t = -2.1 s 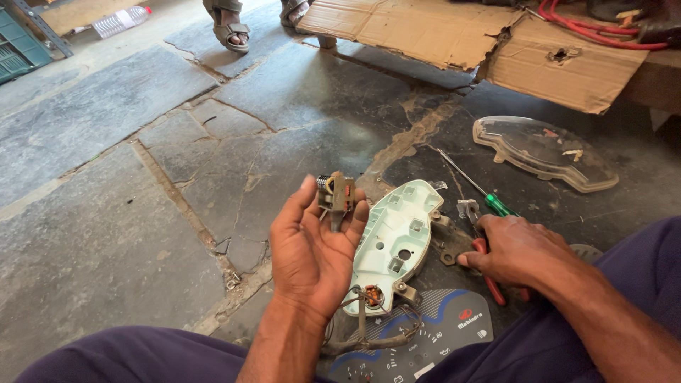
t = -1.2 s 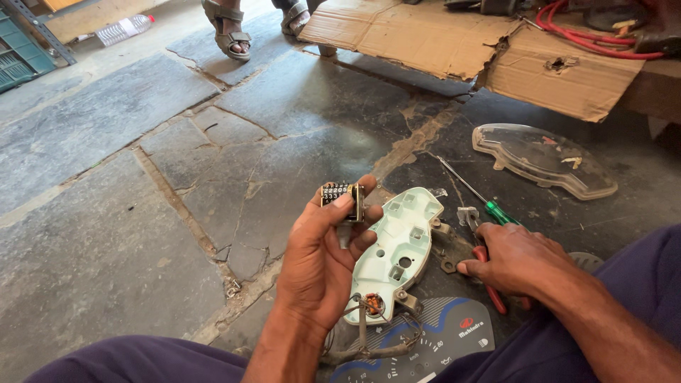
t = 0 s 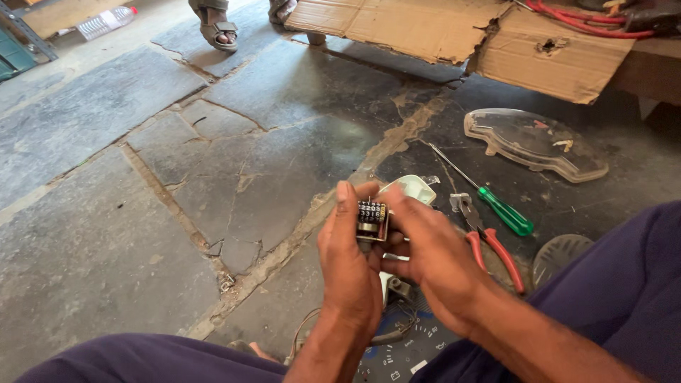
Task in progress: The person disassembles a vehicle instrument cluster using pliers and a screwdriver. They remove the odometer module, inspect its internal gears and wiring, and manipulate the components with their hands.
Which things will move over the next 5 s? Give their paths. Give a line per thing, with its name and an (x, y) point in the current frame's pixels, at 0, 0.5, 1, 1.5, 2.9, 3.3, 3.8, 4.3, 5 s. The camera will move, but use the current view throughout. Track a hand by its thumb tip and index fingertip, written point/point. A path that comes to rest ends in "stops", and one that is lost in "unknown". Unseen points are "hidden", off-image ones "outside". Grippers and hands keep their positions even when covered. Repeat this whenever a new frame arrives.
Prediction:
odometer module with number wheels: (371, 219) (365, 227) (357, 226) (364, 221) (360, 230) (363, 235) (364, 235) (383, 203) (377, 212)
left hand: (338, 190)/(379, 191) (329, 195)/(375, 210) (317, 201)/(372, 219) (322, 200)/(371, 206) (316, 201)/(365, 213) (322, 199)/(363, 222) (318, 205)/(362, 223) (348, 191)/(387, 210) (379, 218)/(373, 204)
right hand: (392, 195)/(363, 208) (392, 209)/(359, 225) (362, 238)/(357, 221) (370, 225)/(350, 202) (372, 240)/(370, 214) (373, 231)/(362, 212) (373, 247)/(371, 222) (397, 216)/(396, 189) (395, 226)/(387, 190)

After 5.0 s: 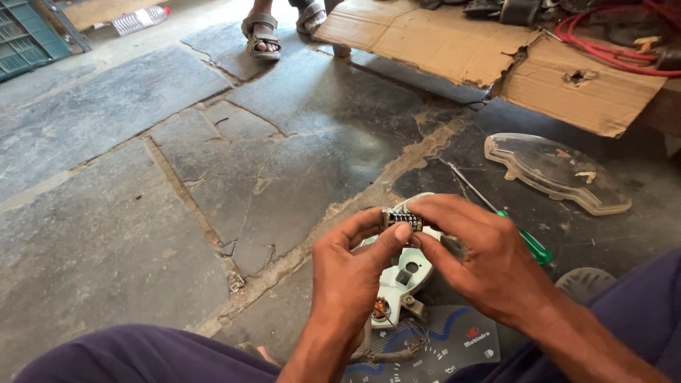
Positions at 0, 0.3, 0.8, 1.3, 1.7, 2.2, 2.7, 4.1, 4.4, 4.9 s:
odometer module with number wheels: (402, 223) (403, 223) (399, 231) (383, 243) (374, 256) (386, 261) (384, 262) (385, 242) (386, 230) (395, 226)
left hand: (404, 230)/(397, 215) (406, 232)/(395, 216) (380, 215)/(390, 223) (366, 228)/(370, 231) (358, 239)/(358, 241) (365, 246)/(360, 252) (364, 248)/(358, 251) (360, 214)/(376, 224) (365, 217)/(374, 216) (376, 219)/(385, 217)
right hand: (420, 239)/(414, 203) (419, 238)/(414, 209) (410, 241)/(396, 205) (392, 251)/(380, 224) (377, 265)/(366, 239) (384, 265)/(379, 249) (381, 263)/(382, 252) (389, 253)/(397, 226) (399, 238)/(396, 212) (417, 223)/(409, 210)

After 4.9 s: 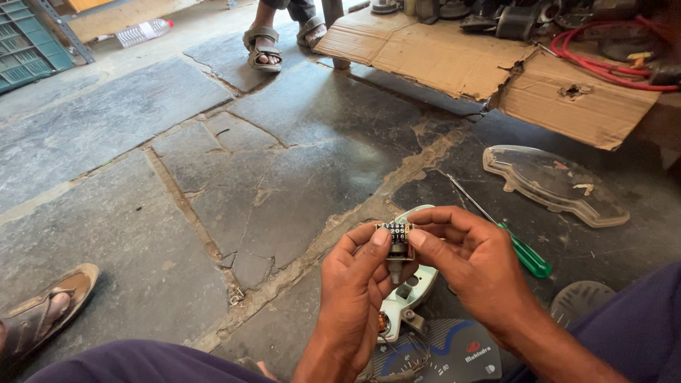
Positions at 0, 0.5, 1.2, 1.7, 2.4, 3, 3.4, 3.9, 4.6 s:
odometer module with number wheels: (397, 239) (397, 239) (401, 242) (401, 240) (405, 240) (411, 234) (414, 237) (419, 240) (396, 237)
left hand: (379, 233)/(387, 230) (379, 231)/(387, 228) (386, 232)/(388, 228) (383, 233)/(387, 228) (391, 236)/(395, 231) (395, 239)/(400, 225) (394, 247)/(399, 228) (402, 248)/(402, 229) (375, 239)/(392, 223)
right hand: (417, 237)/(410, 224) (414, 239)/(409, 224) (412, 251)/(408, 222) (414, 254)/(411, 221) (420, 254)/(414, 224) (414, 252)/(415, 214) (415, 252)/(413, 224) (415, 254)/(419, 228) (409, 255)/(412, 214)

